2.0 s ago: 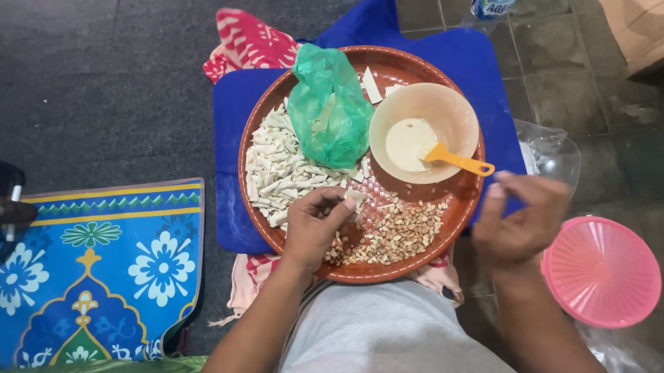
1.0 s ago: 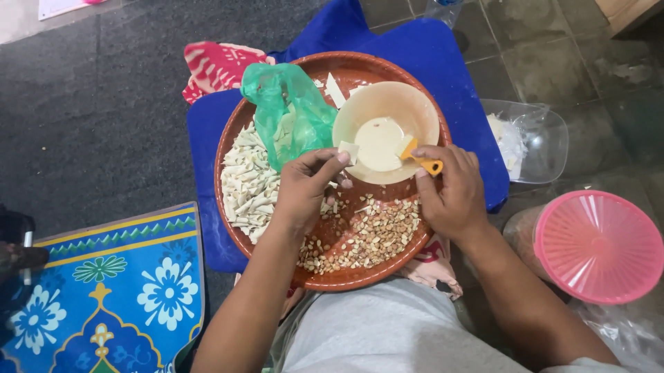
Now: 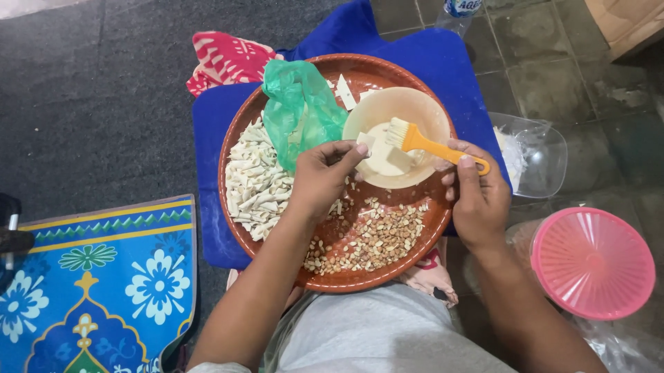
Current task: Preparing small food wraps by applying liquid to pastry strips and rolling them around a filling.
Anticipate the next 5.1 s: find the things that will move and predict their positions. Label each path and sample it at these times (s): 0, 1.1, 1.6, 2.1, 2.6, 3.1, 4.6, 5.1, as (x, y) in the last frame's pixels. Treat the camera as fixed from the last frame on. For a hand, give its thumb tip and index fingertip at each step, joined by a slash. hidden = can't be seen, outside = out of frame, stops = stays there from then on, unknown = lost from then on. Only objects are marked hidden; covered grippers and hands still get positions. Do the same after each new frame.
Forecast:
orange pastry brush: (434, 148) (430, 165) (441, 163) (421, 162) stops
small white pastry strip: (365, 143) (367, 137) (365, 144) (366, 151) (378, 181) (383, 189) stops
left hand: (362, 148)/(357, 150) (362, 140)/(359, 143) (358, 149)/(358, 151) (358, 156)/(359, 160) (371, 183)/(366, 190) (380, 195)/(378, 196) (383, 204)/(381, 197) (380, 201)/(379, 195)
right hand: (469, 157)/(453, 141) (464, 180)/(447, 163) (481, 178)/(463, 162) (443, 169)/(437, 155) (398, 210)/(397, 190) (397, 203)/(385, 180) (388, 208)/(390, 199) (394, 205)/(389, 195)

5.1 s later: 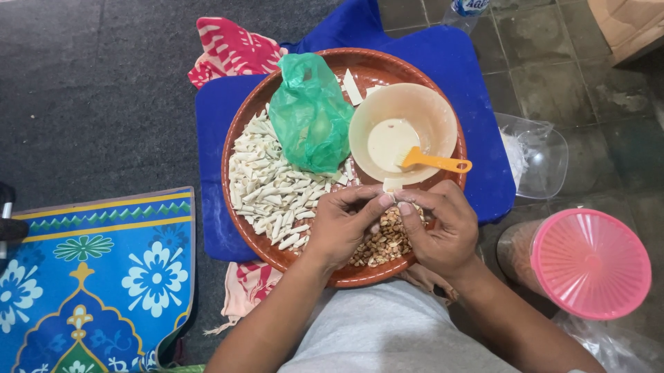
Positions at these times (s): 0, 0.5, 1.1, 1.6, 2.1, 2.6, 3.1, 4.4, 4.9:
small white pastry strip: (392, 188) (388, 191) (387, 194) (386, 194) (386, 193) (386, 191) (382, 190) (376, 187) (374, 186)
left hand: (387, 198)/(386, 193) (381, 193)/(381, 191) (381, 199)/(379, 196) (387, 199)/(381, 196) (391, 202)/(380, 198) (390, 202)/(378, 198) (388, 200)/(377, 197) (372, 188)/(375, 190) (372, 186)/(372, 192)
right hand: (403, 202)/(399, 192) (403, 200)/(409, 170) (396, 199)/(395, 191) (396, 197)/(394, 189) (399, 200)/(393, 192) (400, 204)/(392, 192) (398, 207)/(390, 192) (392, 204)/(385, 185) (388, 206)/(381, 188)

